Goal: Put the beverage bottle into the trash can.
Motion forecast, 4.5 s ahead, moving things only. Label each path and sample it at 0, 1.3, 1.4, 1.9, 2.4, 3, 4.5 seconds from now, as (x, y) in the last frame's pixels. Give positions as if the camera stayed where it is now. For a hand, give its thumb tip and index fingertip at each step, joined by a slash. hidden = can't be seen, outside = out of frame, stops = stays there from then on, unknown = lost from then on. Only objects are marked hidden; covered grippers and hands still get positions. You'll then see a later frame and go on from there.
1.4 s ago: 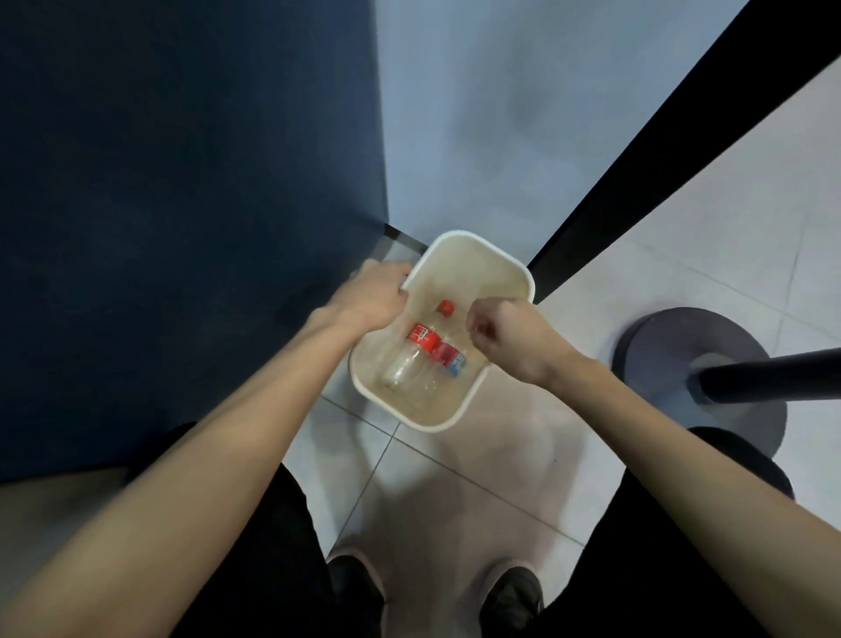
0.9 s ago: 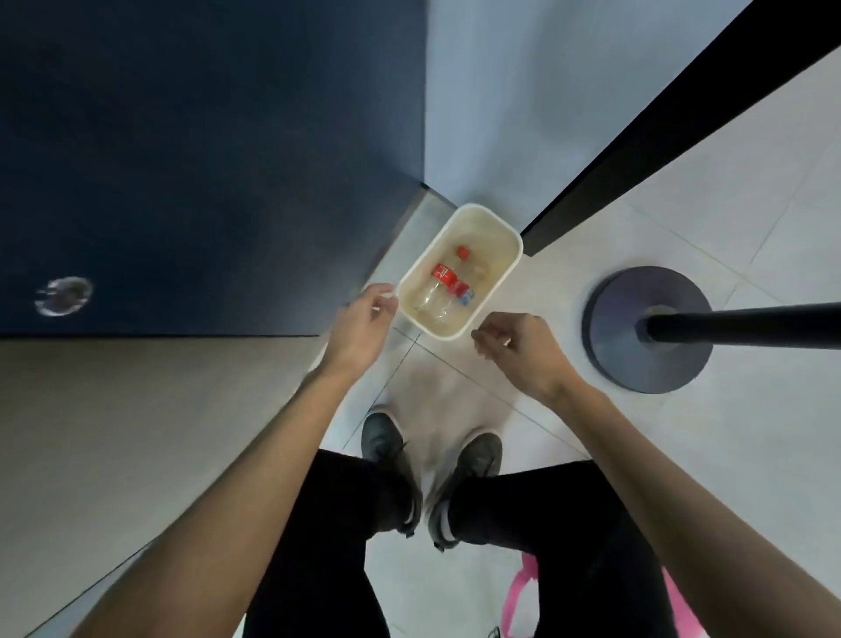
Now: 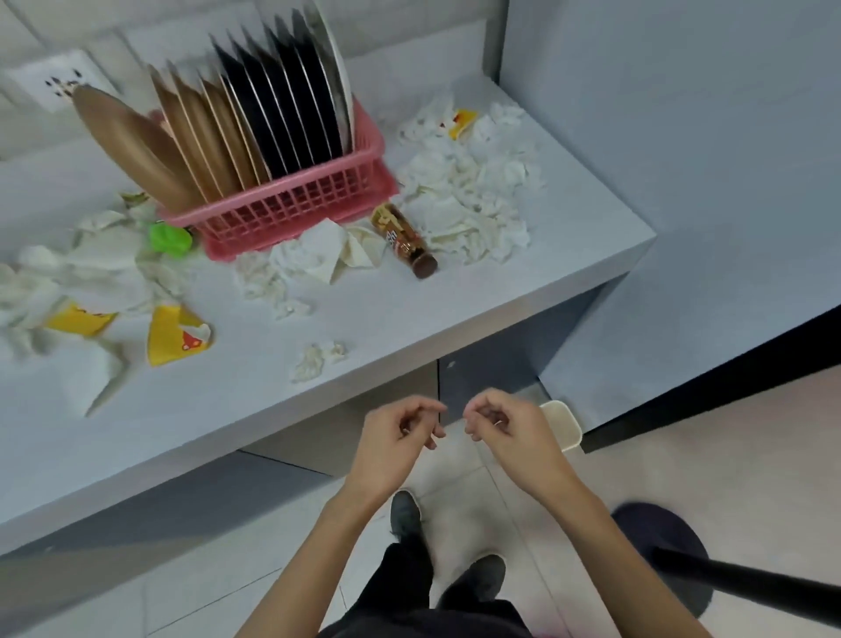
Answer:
brown coffee drink bottle: (403, 239) (383, 222) (381, 217) (307, 262) (162, 300) outside (186, 331)
green soda bottle: (171, 238) (171, 238) (171, 238) (171, 238) (171, 238) (154, 208) (295, 342)
left hand: (428, 417)/(448, 413) (292, 299)/(308, 293) (293, 295)/(310, 288) (299, 296)/(295, 239) (193, 340)/(166, 290) outside (220, 359)/(224, 331)
right hand: (471, 418)/(466, 423) (386, 232)/(408, 217) (382, 224)/(405, 214) (292, 256)/(304, 258) (160, 283)/(190, 303) (107, 220)/(117, 188) (254, 372)/(266, 309)

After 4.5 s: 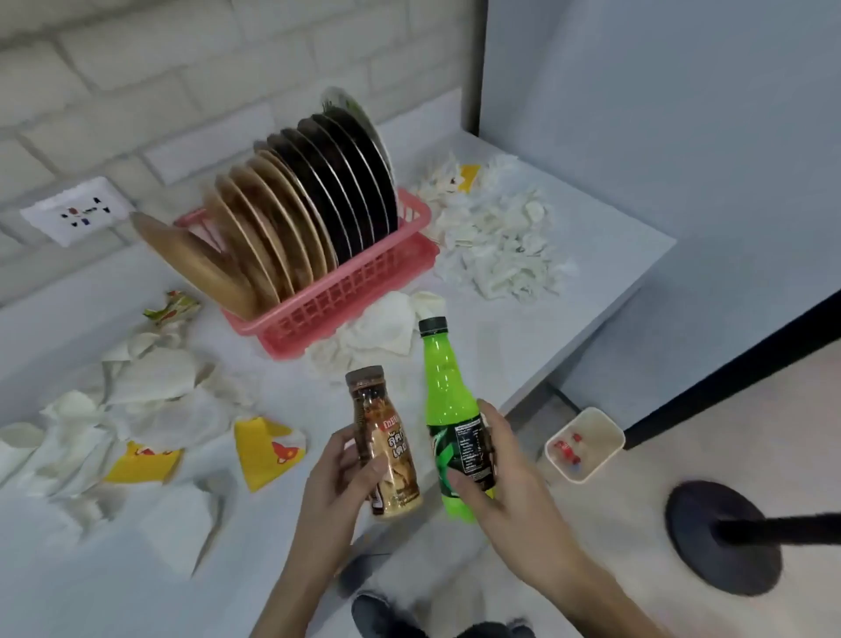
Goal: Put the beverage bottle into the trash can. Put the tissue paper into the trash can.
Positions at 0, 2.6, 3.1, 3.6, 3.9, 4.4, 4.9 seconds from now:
brown coffee drink bottle: (384, 443) hidden hidden (569, 444) stops
green soda bottle: (455, 424) (583, 455) stops
right hand: (450, 468)/(461, 399) (574, 462)/(576, 455) (563, 470)/(569, 447) (595, 456)/(593, 443) (621, 451)/(615, 452) (659, 457)/(652, 456) (562, 437)/(552, 441)

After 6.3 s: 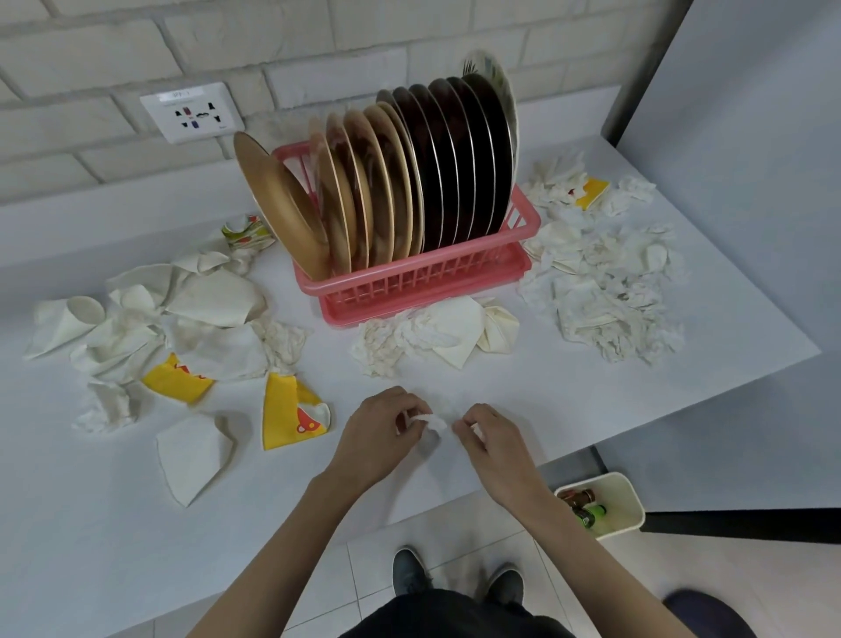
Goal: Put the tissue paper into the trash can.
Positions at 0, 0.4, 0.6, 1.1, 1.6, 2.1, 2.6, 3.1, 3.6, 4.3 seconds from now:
small crumpled white tissue: (473, 431) (475, 430) (478, 427) (483, 444) (568, 485) (756, 628) (684, 579) (653, 558) (623, 563) (565, 504)
small twisted white tissue: (426, 421) (384, 426) (385, 425) (386, 435) (476, 464) (645, 548) (620, 525) (609, 514) (586, 510) (560, 505)
left hand: (421, 422)/(428, 419) (396, 438)/(381, 421) (384, 426)/(401, 415) (386, 435)/(408, 443) (495, 449)/(476, 478) (685, 549)/(683, 582) (714, 552)/(705, 594) (611, 520)/(616, 522) (573, 521)/(569, 517) (551, 497)/(562, 482)
right hand: (459, 424)/(465, 439) (451, 428)/(469, 436) (460, 424)/(459, 427) (447, 430)/(477, 462) (550, 467)/(540, 484) (734, 592)/(717, 601) (770, 607)/outside (652, 556)/(644, 548) (619, 553)/(616, 551) (565, 512)/(567, 494)

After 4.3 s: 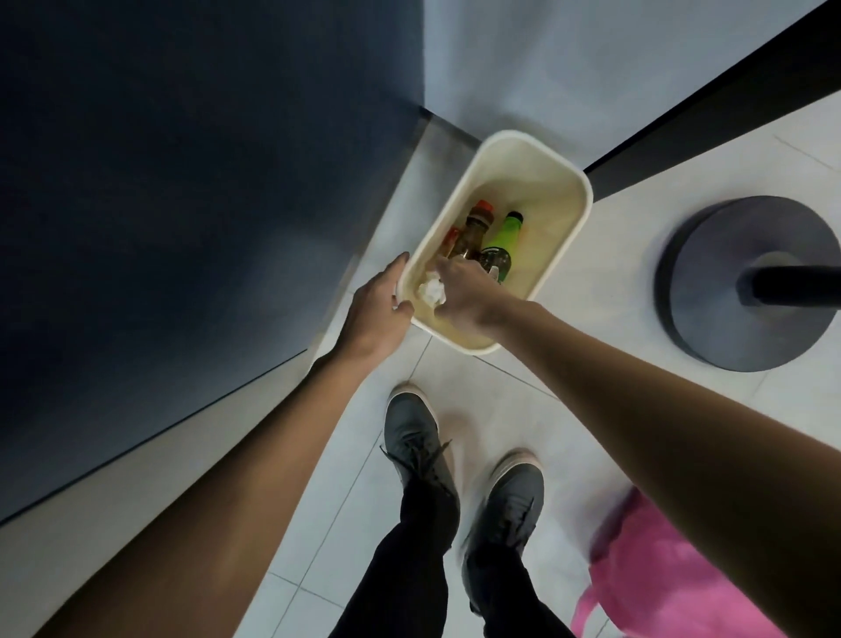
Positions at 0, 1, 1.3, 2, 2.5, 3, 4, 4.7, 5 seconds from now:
small crumpled white tissue: (435, 288) (434, 349) stops
left hand: (400, 303)/(406, 252) outside unknown
right hand: (442, 306)/(428, 265) outside unknown

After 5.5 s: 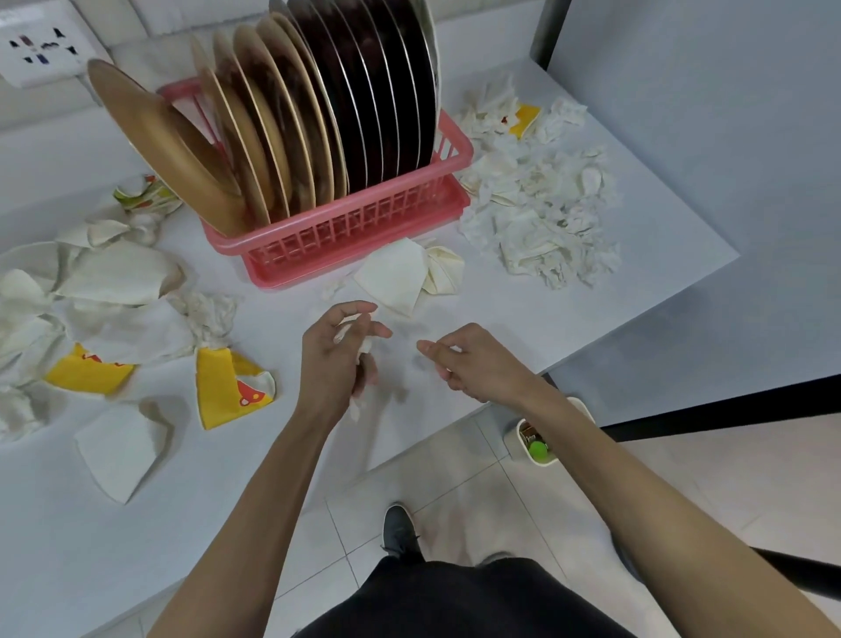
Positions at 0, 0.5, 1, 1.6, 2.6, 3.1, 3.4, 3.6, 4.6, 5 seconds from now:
crumpled off-white tissue: (356, 353) (464, 353) (556, 394) (625, 425) (571, 423) (567, 428) (559, 422) stops
soft white tissue wad: (451, 353) (553, 408) (700, 503) (667, 471) (587, 466) (589, 459) (593, 446) (585, 438) (562, 424) (562, 424)
left hand: (359, 318)/(375, 315) (475, 315)/(466, 352) (641, 388)/(648, 423) (624, 435)/(637, 430) (568, 426)/(576, 422) (557, 432)/(565, 429) (566, 440)/(558, 436) (563, 436)/(559, 435) (559, 451)/(569, 452) (576, 493)/(591, 494)
right hand: (419, 337)/(449, 377) (561, 388)/(550, 412) (726, 492)/(711, 503) (687, 488)/(678, 467) (586, 464)/(587, 455) (597, 455)/(595, 444) (598, 443)/(600, 439) (592, 436)/(589, 429) (591, 455)/(581, 448) (617, 493)/(605, 489)

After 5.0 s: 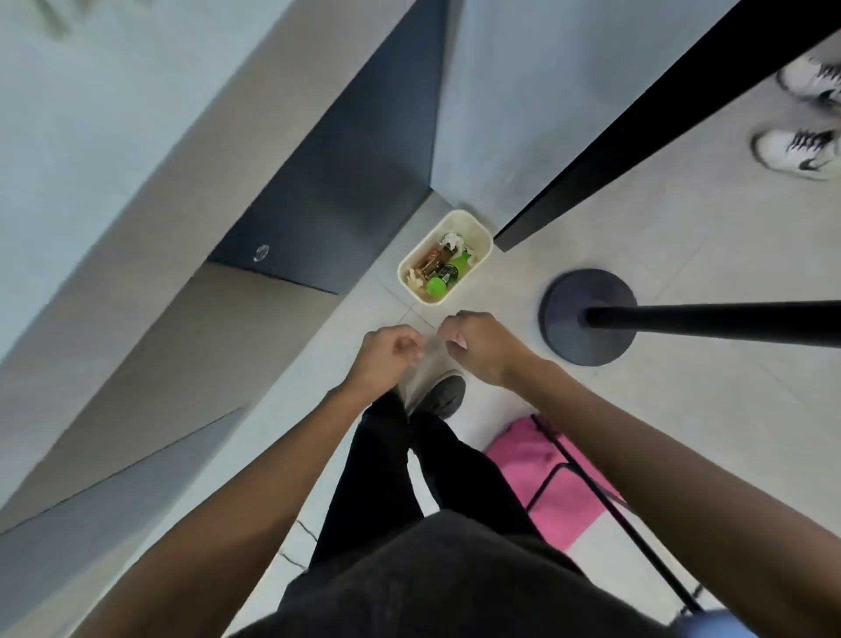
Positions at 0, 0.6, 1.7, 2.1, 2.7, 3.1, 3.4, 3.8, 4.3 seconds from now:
left hand: (409, 360)/(425, 355) (157, 545)/(180, 521) outside outside outside outside unknown
right hand: (452, 344)/(443, 341) (195, 533)/(180, 528) outside outside outside outside outside outside outside

